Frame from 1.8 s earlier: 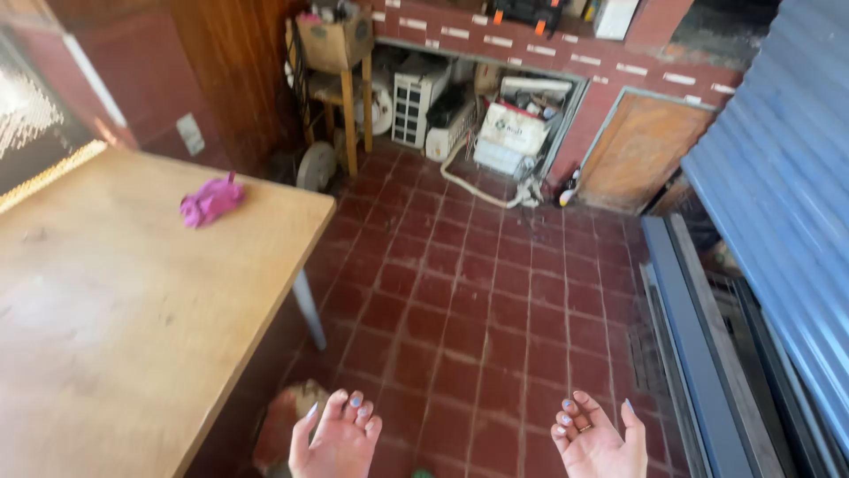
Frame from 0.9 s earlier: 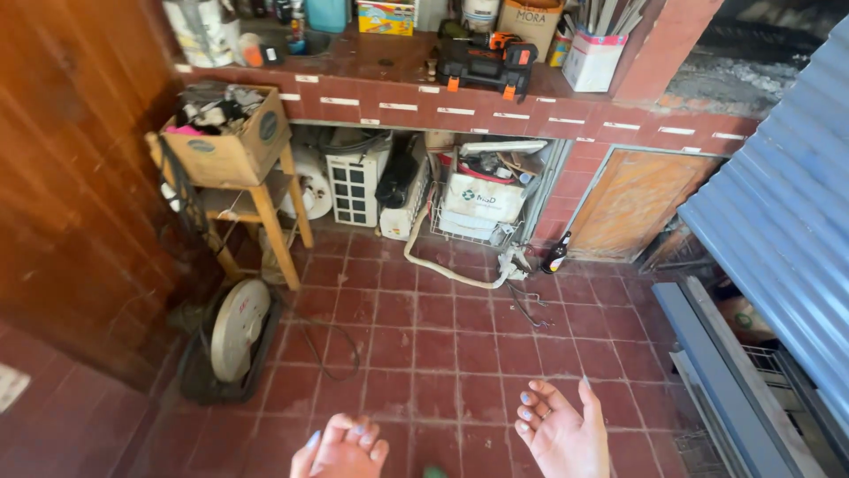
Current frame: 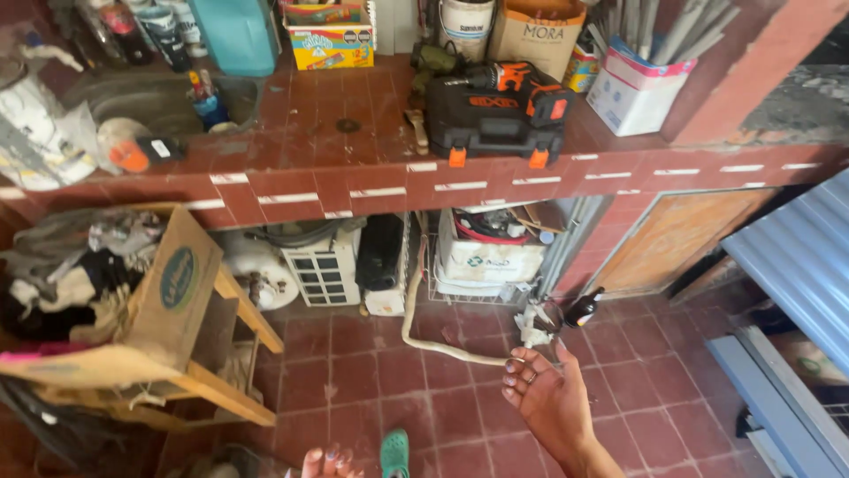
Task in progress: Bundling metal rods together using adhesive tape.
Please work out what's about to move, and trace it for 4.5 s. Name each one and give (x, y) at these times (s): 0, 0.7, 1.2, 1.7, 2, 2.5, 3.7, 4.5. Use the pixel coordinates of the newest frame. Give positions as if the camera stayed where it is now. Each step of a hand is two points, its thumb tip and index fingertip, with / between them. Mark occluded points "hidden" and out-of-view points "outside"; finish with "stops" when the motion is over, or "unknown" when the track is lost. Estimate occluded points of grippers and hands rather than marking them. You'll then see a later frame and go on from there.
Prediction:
colorful yellow cardboard box: (328, 36) (328, 36) (328, 36) (328, 36) (328, 36) (326, 35) (337, 112) (329, 106)
large handful of thin metal rods: hidden hidden hidden hidden hidden (325, 22) (325, 22) (333, 150)
left hand: (285, 461)/(312, 443) (325, 246)/(346, 242) (370, 161)/(389, 150) (366, 155)/(372, 158) (351, 34)/(339, 11) (334, 48)/(325, 44) (339, 135)/(343, 134) (321, 129)/(321, 126)
right hand: (558, 344)/(517, 356) (494, 194)/(470, 202) (501, 113)/(479, 123) (508, 92)/(486, 98) (497, 91)/(474, 94) (513, 138)/(491, 144) (458, 91)/(452, 98) (324, 125)/(328, 105)

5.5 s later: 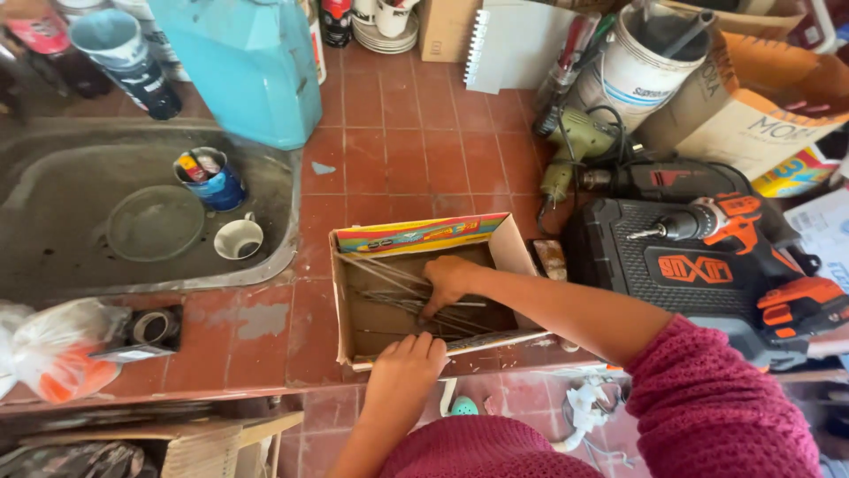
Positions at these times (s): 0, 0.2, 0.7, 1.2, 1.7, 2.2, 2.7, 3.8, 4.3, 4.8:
colorful yellow cardboard box: (438, 289) (443, 290) (446, 288) (443, 298) (437, 305) stops
large handful of thin metal rods: (414, 288) (416, 286) (420, 266) (486, 126) (423, 180) (411, 187) (423, 191) stops
small handful of thin metal rods: hidden hidden hidden (422, 321) (422, 321) (422, 321) (422, 321) (422, 321) (403, 312) (423, 322)
left hand: (429, 361)/(431, 361) (446, 364)/(433, 360) (450, 364)/(436, 359) (436, 375)/(436, 374) (430, 382)/(428, 380) (430, 383)/(428, 384) (429, 387)/(425, 387) stops
right hand: (423, 322)/(437, 291) (425, 314)/(434, 289) (424, 286)/(432, 290) (442, 108)/(478, 155) (393, 191)/(422, 180) (402, 197)/(421, 177) (399, 179)/(397, 170) (440, 319)/(452, 310) (430, 346)/(420, 308) (442, 337)/(440, 330)

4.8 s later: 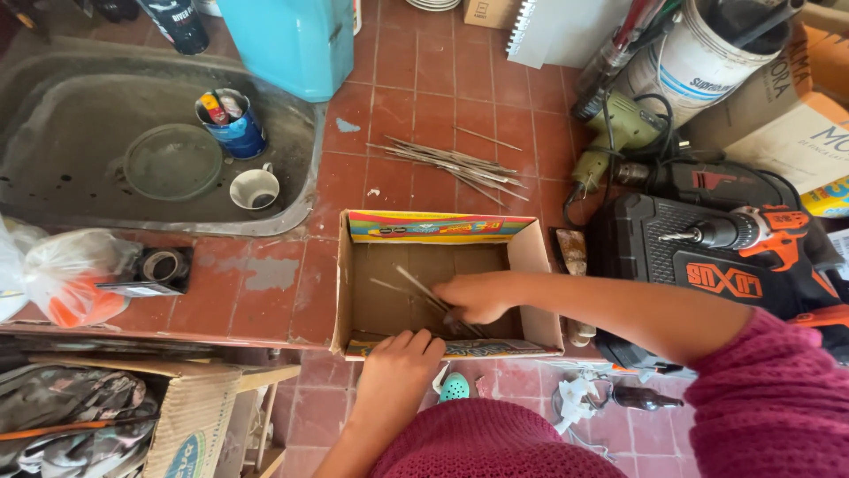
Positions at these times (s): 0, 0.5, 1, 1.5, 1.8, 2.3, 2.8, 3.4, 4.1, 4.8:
colorful yellow cardboard box: (447, 284) (447, 291) (447, 288) (443, 303) (440, 305) (436, 299) (437, 295) stops
small handful of thin metal rods: (432, 297) (436, 96) (451, 141) stops
few thin metal rods: hidden (439, 290) (439, 290) (439, 290) (439, 290) (439, 290) (434, 305) (428, 320) (426, 319) (435, 201)
left hand: (424, 363)/(426, 364) (426, 367)/(429, 365) (432, 363)/(433, 363) (429, 363)/(426, 386) (428, 365)/(428, 388) (425, 363)/(427, 379) (420, 362)/(426, 373) stops
right hand: (449, 315)/(448, 308) (484, 128)/(467, 110) (478, 154)/(462, 132) (463, 315)/(480, 311) (490, 288)/(466, 266) (447, 349)/(432, 316) (445, 349)/(449, 345) (445, 350)/(450, 345) (440, 348)/(433, 341) (450, 233)/(442, 236)

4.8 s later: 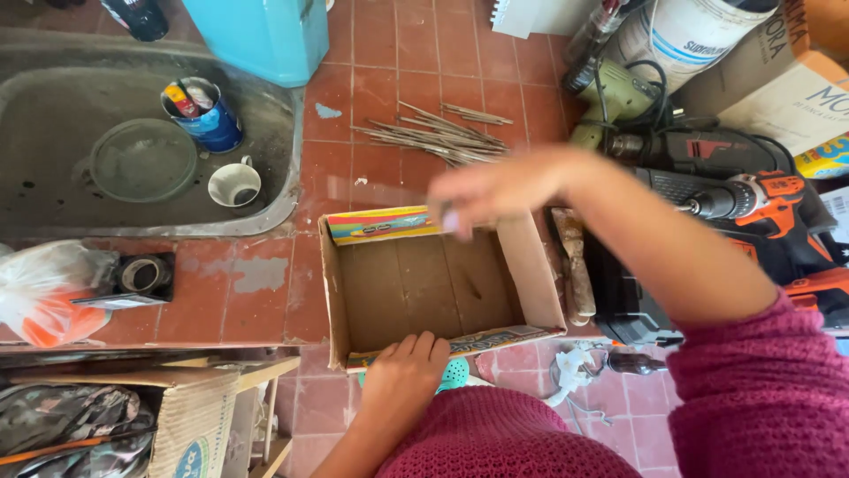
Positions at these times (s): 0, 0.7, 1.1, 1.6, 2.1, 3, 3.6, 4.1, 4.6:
colorful yellow cardboard box: (442, 285) (448, 285) (446, 290) (438, 300) (436, 299) (434, 297) (430, 290) (430, 278) (432, 244)
few thin metal rods: (444, 212) (450, 121) hidden hidden hidden hidden hidden hidden hidden
left hand: (420, 359)/(431, 365) (431, 364)/(436, 368) (431, 368)/(433, 376) (434, 360)/(434, 368) (432, 360)/(431, 377) (433, 362)/(429, 386) (427, 357)/(427, 379) (428, 346)/(429, 366) (417, 318)/(420, 322)
right hand: (451, 228)/(442, 230) (469, 133)/(450, 124) (427, 163)/(419, 146) (419, 304)/(417, 284) (407, 322)/(408, 305) (390, 337)/(392, 344) (392, 348)/(397, 336) (389, 346)/(378, 326) (364, 294)/(370, 291)

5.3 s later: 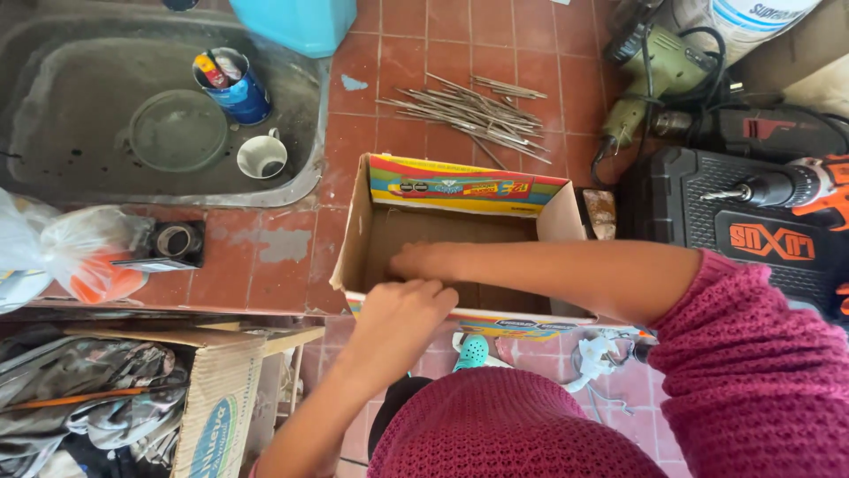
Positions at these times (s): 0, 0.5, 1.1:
colorful yellow cardboard box: (460, 246) (466, 273) (464, 275)
left hand: (451, 324)/(446, 311) (447, 341)/(449, 348) (447, 341)/(446, 361)
right hand: (401, 282)/(401, 283) (432, 258)/(422, 249) (489, 117)/(478, 126)

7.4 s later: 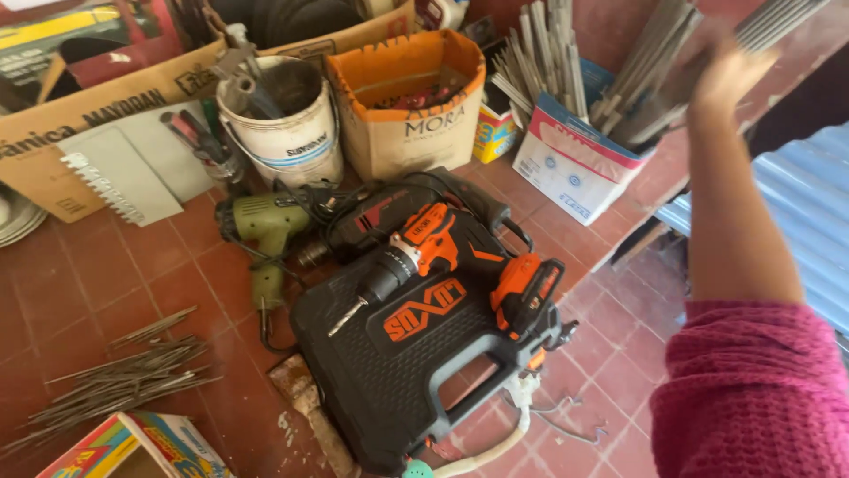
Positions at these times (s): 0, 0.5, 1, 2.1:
bundle of long gray welding rods: (736, 56) (660, 170) (543, 347) outside

